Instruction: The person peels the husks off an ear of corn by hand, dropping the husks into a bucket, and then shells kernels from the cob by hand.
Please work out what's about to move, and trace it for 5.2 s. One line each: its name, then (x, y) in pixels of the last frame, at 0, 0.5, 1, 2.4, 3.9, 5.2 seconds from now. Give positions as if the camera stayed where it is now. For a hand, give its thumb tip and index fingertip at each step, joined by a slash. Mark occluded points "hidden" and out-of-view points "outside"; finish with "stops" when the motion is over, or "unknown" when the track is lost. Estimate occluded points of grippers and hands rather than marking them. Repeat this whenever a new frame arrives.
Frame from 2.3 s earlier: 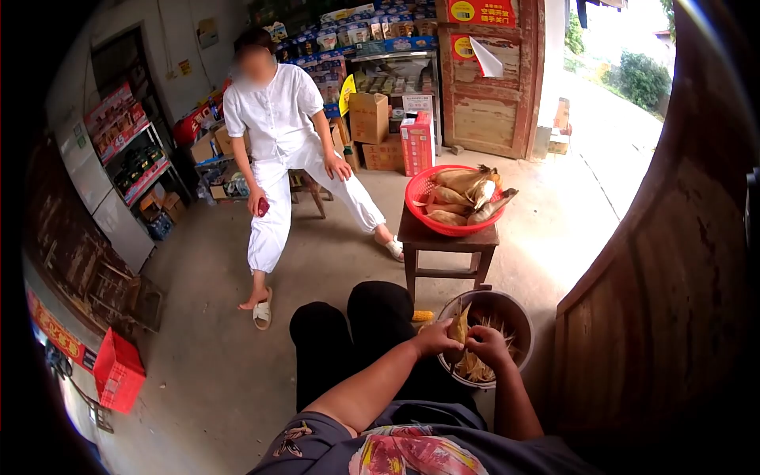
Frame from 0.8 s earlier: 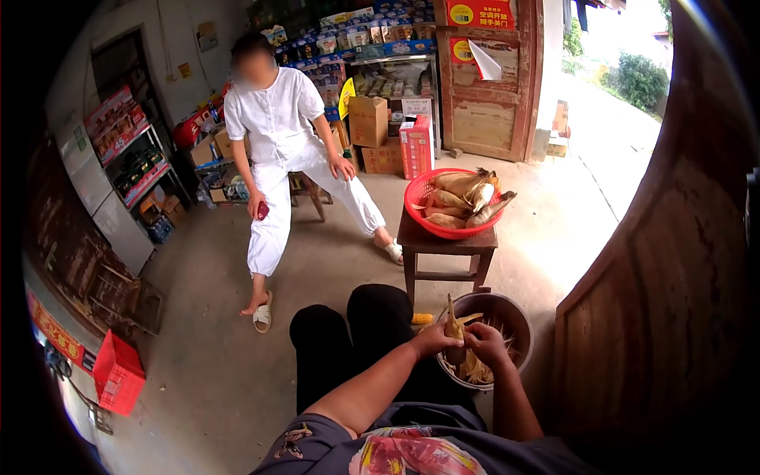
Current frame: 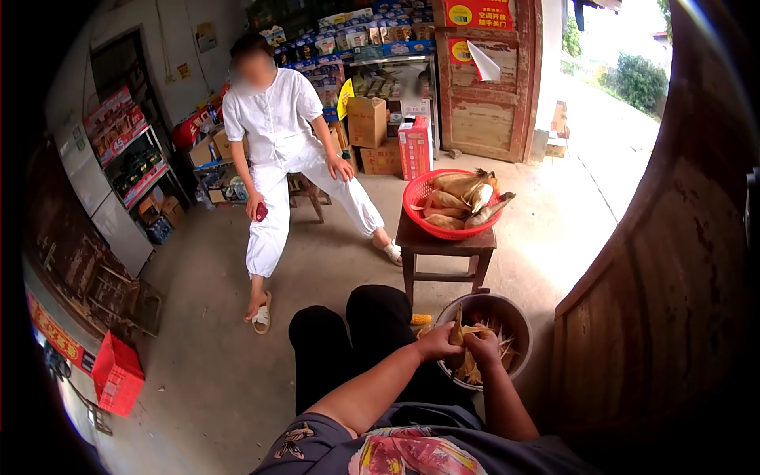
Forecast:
left hand: (464, 350)/(466, 331) (455, 327)/(449, 315) (461, 340)/(461, 325) (462, 351)/(462, 335) (456, 335)/(459, 331) (458, 333)/(457, 334)
right hand: (466, 334)/(466, 335) (488, 346)/(493, 349) (468, 333)/(465, 334) (466, 345)/(467, 342) (463, 343)/(464, 344) (478, 343)/(479, 343)

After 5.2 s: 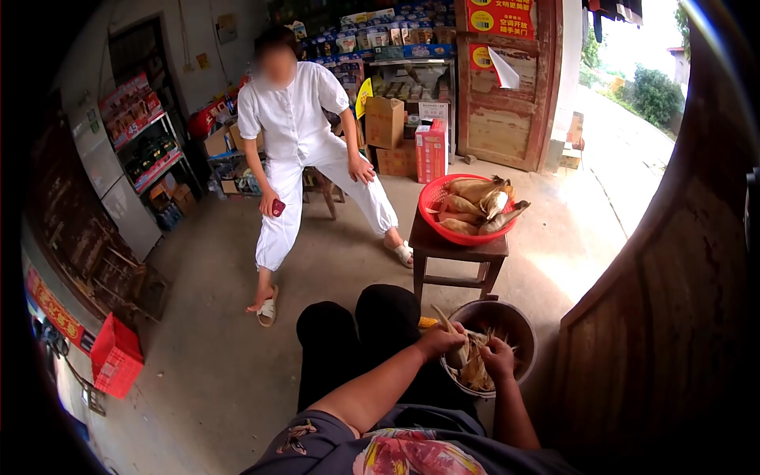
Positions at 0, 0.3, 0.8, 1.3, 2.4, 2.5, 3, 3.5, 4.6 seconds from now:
right hand: (485, 349)/(485, 350) (495, 359)/(499, 360) (470, 346)/(471, 343) (469, 344)/(468, 342) (494, 367)/(497, 367) (496, 367)/(499, 366) (465, 343)/(467, 344) (472, 345)/(474, 347) (495, 355)/(494, 353)

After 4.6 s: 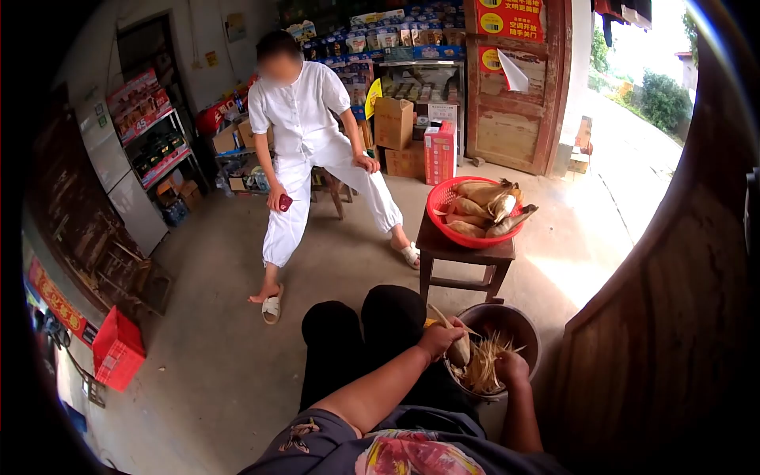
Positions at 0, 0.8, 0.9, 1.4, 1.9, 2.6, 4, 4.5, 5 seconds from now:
ear of corn: (460, 344) (461, 344) (460, 345) (462, 345) (459, 342) (465, 333) (467, 327) (466, 330) (440, 312)
left hand: (463, 330)/(463, 329) (472, 344)/(470, 343) (472, 344)/(470, 345) (467, 332)/(467, 333) (462, 326)/(463, 327) (470, 331)/(470, 324) (465, 293)/(468, 300) (461, 292)/(466, 301) (442, 301)/(445, 306)
right hand: (499, 358)/(498, 357) (474, 347)/(478, 348) (474, 348)/(479, 349) (497, 350)/(500, 351) (496, 346)/(498, 342) (502, 330)/(499, 333) (466, 371)/(468, 367) (466, 376)/(470, 376) (476, 351)/(478, 357)

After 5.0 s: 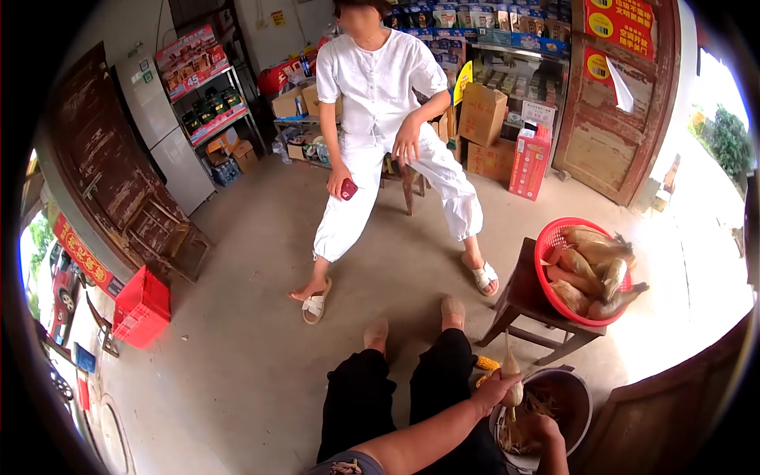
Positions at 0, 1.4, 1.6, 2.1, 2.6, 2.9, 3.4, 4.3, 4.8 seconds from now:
ear of corn: (512, 382) (488, 397) (484, 388) (487, 396) (490, 399) (489, 393) (482, 386) (496, 395) (496, 399)
left hand: (519, 373)/(518, 373) (498, 373)/(502, 390) (488, 364)/(496, 380) (496, 370)/(500, 385) (498, 373)/(505, 387) (491, 370)/(502, 377) (487, 369)/(501, 377) (496, 394)/(506, 380) (500, 400)/(508, 386)
right hand: (528, 417)/(528, 421) (468, 425)/(478, 426) (475, 417)/(482, 420) (481, 425)/(487, 427) (503, 427)/(501, 431) (516, 414)/(516, 420) (563, 425)/(565, 427) (515, 387)/(513, 386) (513, 391)/(514, 391)

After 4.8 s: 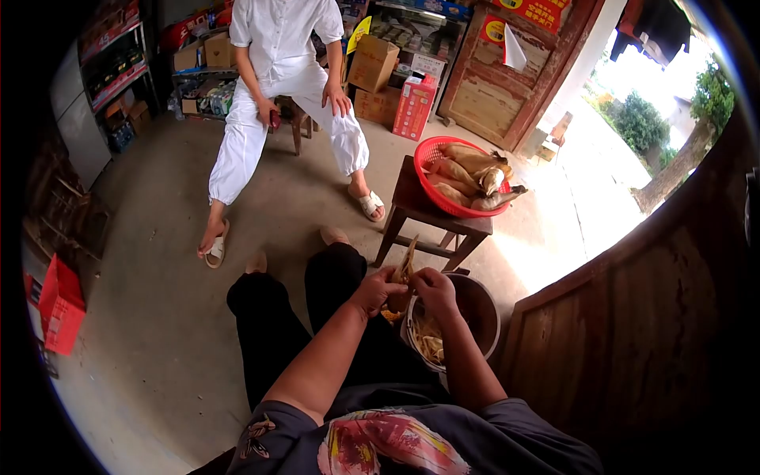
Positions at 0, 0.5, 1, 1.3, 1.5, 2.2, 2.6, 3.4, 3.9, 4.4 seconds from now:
ear of corn: (400, 287) (397, 286) (403, 286) (401, 287) (400, 286) (402, 290) (405, 290) (414, 294) stops
left hand: (404, 285)/(408, 273) (398, 276)/(397, 265) (404, 276)/(407, 264) (403, 282)/(409, 270) (404, 281)/(410, 270) (408, 281)/(407, 267) (416, 295)/(409, 275) (421, 308)/(418, 288) stops
right hand: (414, 278)/(415, 279) (437, 292)/(440, 294) (427, 293)/(428, 291) (415, 294)/(415, 293) (416, 294)/(417, 293) (416, 293)/(417, 293) (418, 290)/(418, 292) (425, 283)/(424, 287) (424, 297)/(421, 294) (422, 292)/(418, 290)

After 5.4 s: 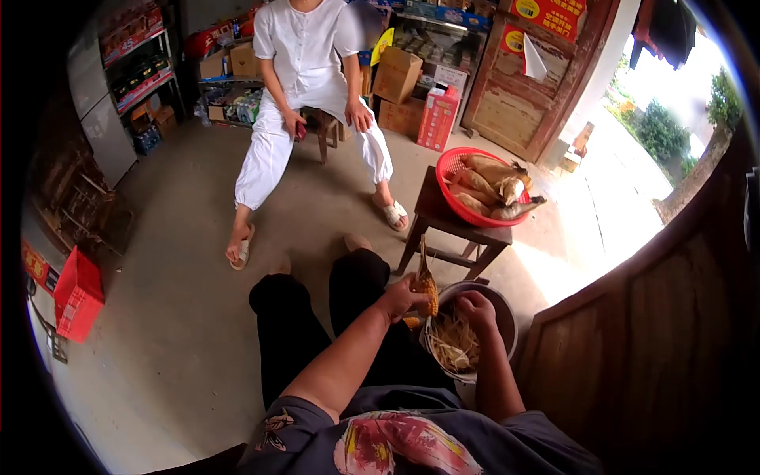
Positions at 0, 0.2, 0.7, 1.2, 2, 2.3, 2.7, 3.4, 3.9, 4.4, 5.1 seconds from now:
left hand: (432, 296)/(430, 281) (432, 299)/(432, 284) (435, 303)/(432, 290) (435, 316)/(439, 297) (425, 286)/(422, 275) (421, 281)/(420, 272) (429, 288)/(427, 274) (435, 308)/(434, 290) (434, 307)/(430, 285) (428, 293)/(426, 282) (431, 300)/(431, 281)
right hand: (461, 300)/(460, 296) (444, 285)/(443, 284) (441, 295)/(443, 293) (440, 300)/(439, 300) (466, 345)/(470, 347) (472, 340)/(479, 337) (447, 287)/(445, 285) (443, 297)/(445, 293) (454, 306)/(452, 307) (467, 337)/(471, 337) (445, 298)/(445, 294)

